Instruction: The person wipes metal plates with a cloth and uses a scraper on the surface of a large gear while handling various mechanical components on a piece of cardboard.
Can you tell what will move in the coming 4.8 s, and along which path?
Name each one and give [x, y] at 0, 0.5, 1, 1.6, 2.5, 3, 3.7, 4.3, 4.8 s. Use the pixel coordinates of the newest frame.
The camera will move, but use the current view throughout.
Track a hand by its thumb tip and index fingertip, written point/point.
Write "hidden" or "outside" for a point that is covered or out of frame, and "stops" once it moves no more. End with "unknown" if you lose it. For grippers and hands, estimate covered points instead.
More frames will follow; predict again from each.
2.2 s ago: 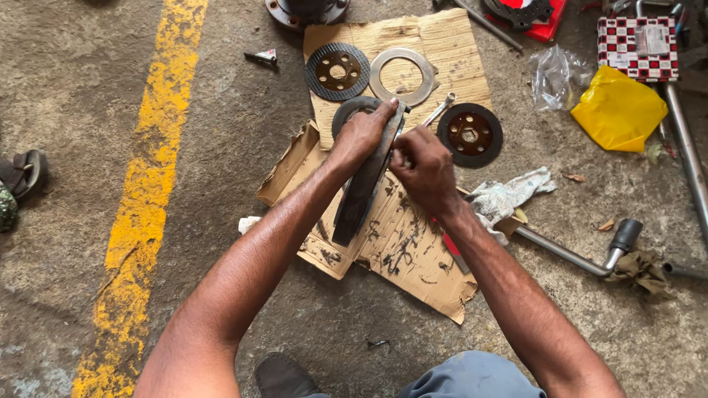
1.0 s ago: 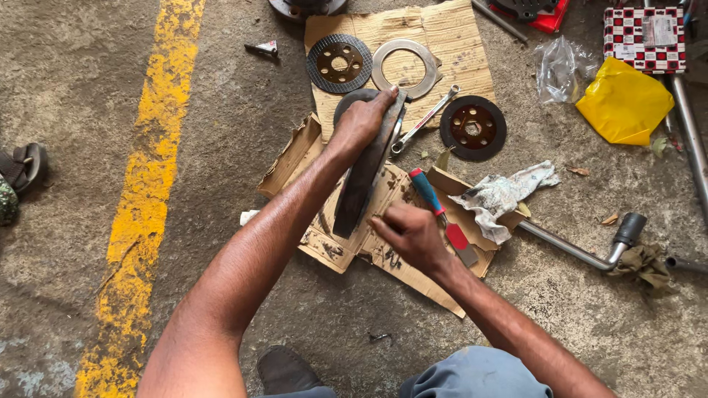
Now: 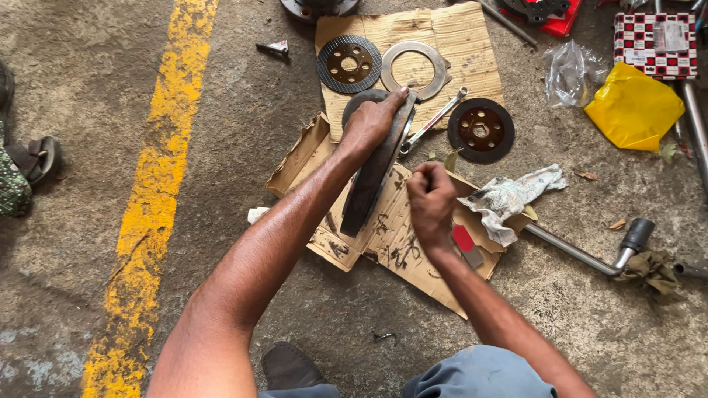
large metal ring gear: [377, 165] [376, 163] [378, 163] [377, 161] [378, 162] [371, 162] [366, 177] [371, 171] [371, 170]
left hand: [401, 86]/[391, 124] [400, 83]/[392, 120] [403, 85]/[395, 124] [400, 86]/[396, 110] [401, 82]/[396, 119] [378, 109]/[389, 131] [368, 117]/[378, 155] [377, 101]/[389, 138] [381, 99]/[391, 133]
right hand: [418, 175]/[415, 182] [377, 186]/[383, 177] [378, 197]/[381, 197] [379, 195]/[380, 184] [390, 202]/[393, 183] [387, 214]/[387, 204] [387, 173]/[385, 153] [388, 154]/[384, 151] [413, 133]/[418, 139]

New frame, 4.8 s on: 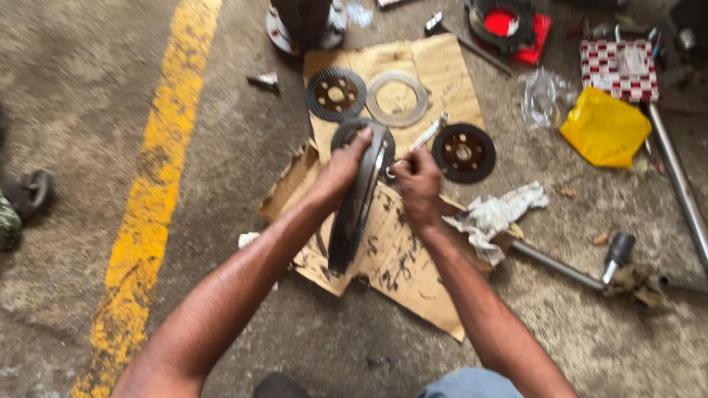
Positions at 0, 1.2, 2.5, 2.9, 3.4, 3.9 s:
right hand: [396, 164]/[401, 169] [374, 184]/[370, 178] [374, 178]/[377, 175] [412, 165]/[412, 173] [378, 224]/[381, 220] [368, 215]/[371, 211]

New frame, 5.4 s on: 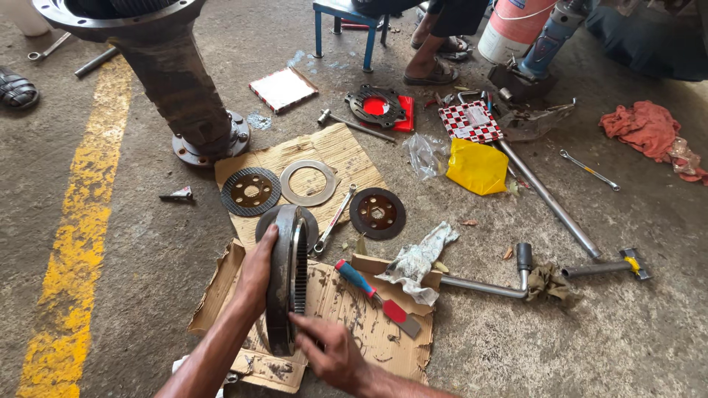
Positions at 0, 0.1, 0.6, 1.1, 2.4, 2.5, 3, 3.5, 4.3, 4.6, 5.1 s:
large metal ring gear: [287, 281] [285, 280] [284, 276] [284, 277] [272, 260] [271, 268] [267, 289] [270, 278] [274, 279] stops
stained white cloth: [418, 263] [418, 263] [418, 263] [418, 263] [422, 252] [418, 256] [274, 252] [351, 370] [304, 304] [305, 283] [311, 255]
left hand: [270, 230]/[291, 250] [266, 235]/[289, 255] [269, 229]/[291, 241] [266, 237]/[288, 257] [245, 272]/[269, 290] [239, 260]/[265, 280] [237, 229]/[268, 240] [241, 225]/[267, 243] [250, 226]/[271, 243] [256, 227]/[275, 248] [254, 228]/[276, 247]
right hand: [298, 336]/[292, 320] [299, 345]/[290, 322] [293, 344]/[291, 329] [304, 343]/[294, 320] [414, 270]/[414, 259] [424, 250]/[421, 242] [256, 239]/[254, 233] [332, 356]/[330, 349] [278, 267]/[280, 263] [295, 255]/[298, 258] [324, 196]/[324, 204]

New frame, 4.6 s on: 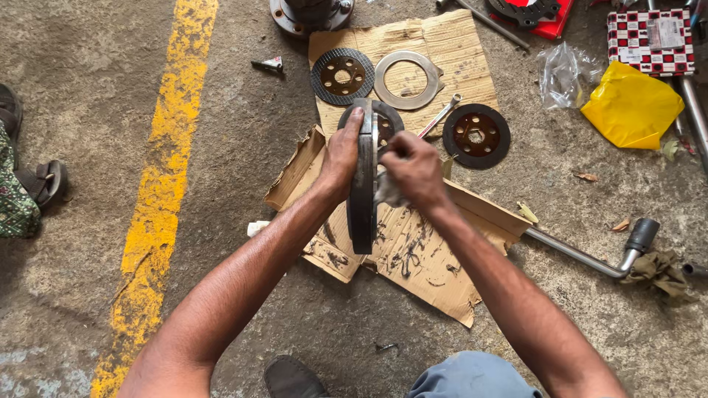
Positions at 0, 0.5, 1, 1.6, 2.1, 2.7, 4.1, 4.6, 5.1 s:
stained white cloth: [387, 186] [403, 159] [385, 148] [384, 156] [398, 257] [370, 246] [371, 252] [363, 142] [386, 172]
right hand: [389, 156]/[391, 160] [445, 93]/[440, 104] [390, 137]/[382, 139] [385, 146]/[381, 147] [392, 234]/[391, 227] [368, 218]/[369, 209] [371, 210]/[375, 215] [378, 166]/[378, 164] [385, 188]/[383, 187]

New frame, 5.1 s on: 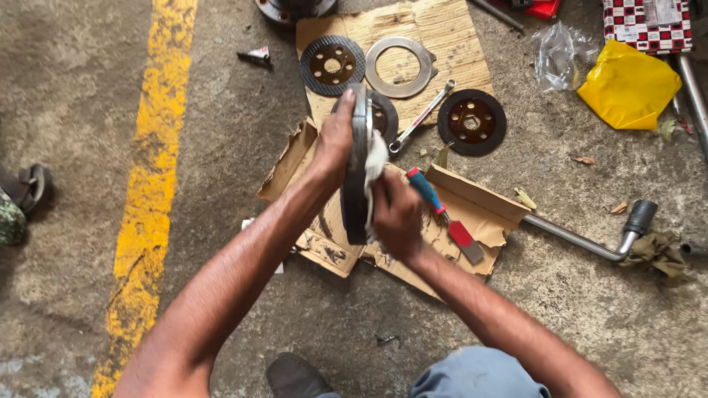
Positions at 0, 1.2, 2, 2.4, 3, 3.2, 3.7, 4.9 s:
large metal ring gear: [357, 164] [350, 164] [351, 164] [354, 162] [344, 164] [339, 161] [317, 192] [340, 210]
stained white cloth: [375, 164] [369, 135] [373, 115] [374, 86] [379, 195] [332, 153] [443, 252] [446, 246]
scraper with blue and red handle: [445, 216] [445, 216] [445, 216] [445, 216] [445, 216] [445, 216] [445, 216] [468, 183]
left hand: [345, 94]/[368, 123] [336, 90]/[360, 115] [340, 96]/[363, 121] [343, 94]/[362, 124] [321, 100]/[343, 129] [298, 110]/[331, 135] [240, 177]/[277, 188] [280, 241]/[295, 218]
right hand: [376, 179]/[375, 178] [367, 173]/[365, 162] [373, 137]/[370, 135] [375, 94]/[371, 98] [400, 179]/[392, 169] [330, 173]/[332, 163] [452, 274]/[457, 254] [452, 191]/[449, 185]

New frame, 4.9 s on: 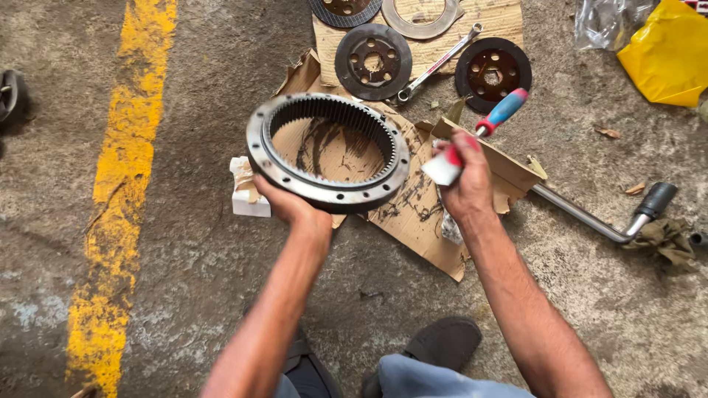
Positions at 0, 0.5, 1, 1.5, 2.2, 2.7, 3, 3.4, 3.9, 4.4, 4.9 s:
large metal ring gear: [327, 150] [326, 145] [328, 148] [327, 150] [330, 154] [332, 159] [333, 160] [334, 163] [332, 162] [328, 159] [315, 152]
scraper with blue and red handle: [478, 134] [426, 73] [436, 58] [428, 62] [483, 91] [465, 170] [452, 185] [446, 184] [447, 148] [450, 173] [427, 158]
left hand: [256, 180]/[275, 156] [266, 192]/[286, 168] [267, 196]/[285, 173] [266, 198]/[286, 176] [270, 203]/[288, 181] [277, 207]/[293, 182] [278, 210]/[294, 186] [277, 214]/[293, 188] [276, 213]/[289, 190] [267, 201]/[281, 181] [246, 177]/[266, 156]
right hand: [457, 141]/[454, 135] [416, 120]/[417, 112] [427, 102]/[427, 95] [422, 107]/[420, 98] [434, 136]/[432, 128] [437, 183]/[419, 171] [431, 187]/[417, 175] [431, 176]/[411, 165] [430, 153]/[413, 150] [428, 176]/[413, 160] [407, 151]/[396, 142]

